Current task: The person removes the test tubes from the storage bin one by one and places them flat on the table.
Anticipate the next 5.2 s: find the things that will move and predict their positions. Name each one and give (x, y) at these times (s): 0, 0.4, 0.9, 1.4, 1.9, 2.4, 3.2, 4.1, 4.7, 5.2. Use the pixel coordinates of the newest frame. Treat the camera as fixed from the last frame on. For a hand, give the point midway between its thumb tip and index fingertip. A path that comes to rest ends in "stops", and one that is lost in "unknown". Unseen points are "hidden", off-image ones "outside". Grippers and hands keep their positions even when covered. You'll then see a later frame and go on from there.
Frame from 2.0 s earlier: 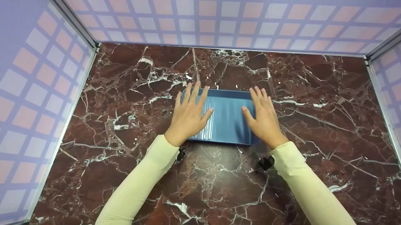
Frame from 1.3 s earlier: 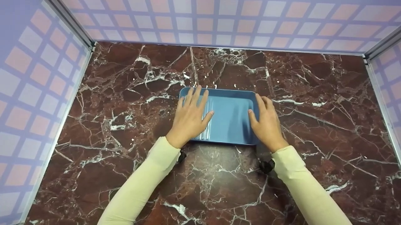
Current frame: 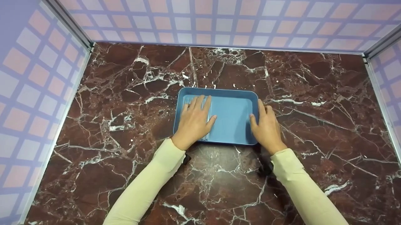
clear glass test tube: (209, 119) (209, 119) (209, 119) (209, 119) (212, 118) (213, 118) (211, 116) (204, 115) (198, 115) (193, 113)
left hand: (211, 104) (210, 107) (209, 111) (208, 114) (208, 117) (208, 120) (205, 119) (199, 116) (194, 115) (189, 114)

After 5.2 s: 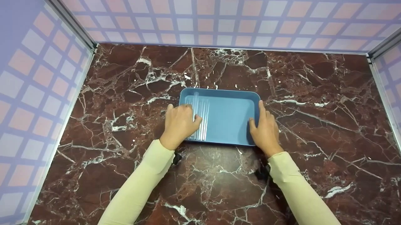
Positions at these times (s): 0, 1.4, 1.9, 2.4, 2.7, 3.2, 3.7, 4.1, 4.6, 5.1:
clear glass test tube: (195, 114) (184, 113) (181, 114) (178, 114) (177, 114) (174, 114) stops
left hand: (191, 115) (180, 114) (178, 114) (175, 115) (174, 115) (171, 115) stops

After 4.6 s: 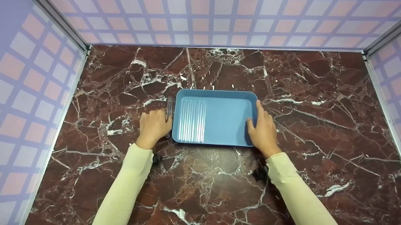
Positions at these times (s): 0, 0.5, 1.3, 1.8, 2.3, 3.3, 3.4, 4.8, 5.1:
left hand: (165, 117) (165, 116) (164, 113) (172, 111) (181, 113) (192, 116) (193, 117) (199, 121) (199, 122)

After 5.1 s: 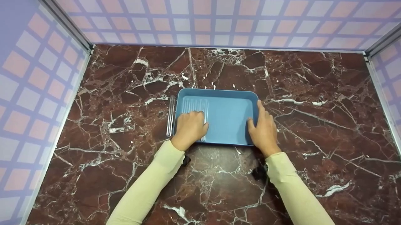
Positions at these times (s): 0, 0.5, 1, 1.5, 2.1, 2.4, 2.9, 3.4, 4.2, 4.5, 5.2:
clear glass test tube: (206, 120) (207, 120) (207, 119) (206, 119) (202, 117) (199, 117) (195, 116) (187, 115) (180, 114) (178, 113) (172, 114)
left hand: (200, 121) (202, 123) (202, 122) (200, 121) (196, 120) (194, 119) (189, 119) (183, 118) (176, 117) (173, 117) (168, 117)

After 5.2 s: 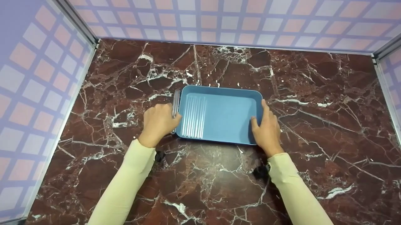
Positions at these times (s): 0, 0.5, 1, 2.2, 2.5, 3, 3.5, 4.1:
left hand: (171, 114) (167, 113) (165, 113) (164, 113) (164, 114) (170, 113) (178, 113) (186, 113)

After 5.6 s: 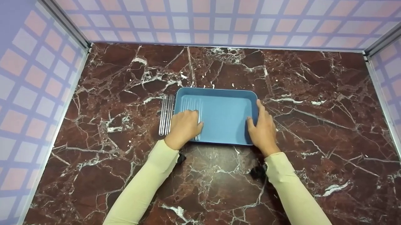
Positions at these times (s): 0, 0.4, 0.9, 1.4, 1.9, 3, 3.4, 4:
clear glass test tube: (199, 119) (201, 119) (203, 118) (201, 117) (197, 116) (187, 114) (182, 114) (177, 113)
left hand: (195, 120) (196, 121) (197, 121) (195, 120) (191, 119) (181, 119) (176, 118) (171, 117)

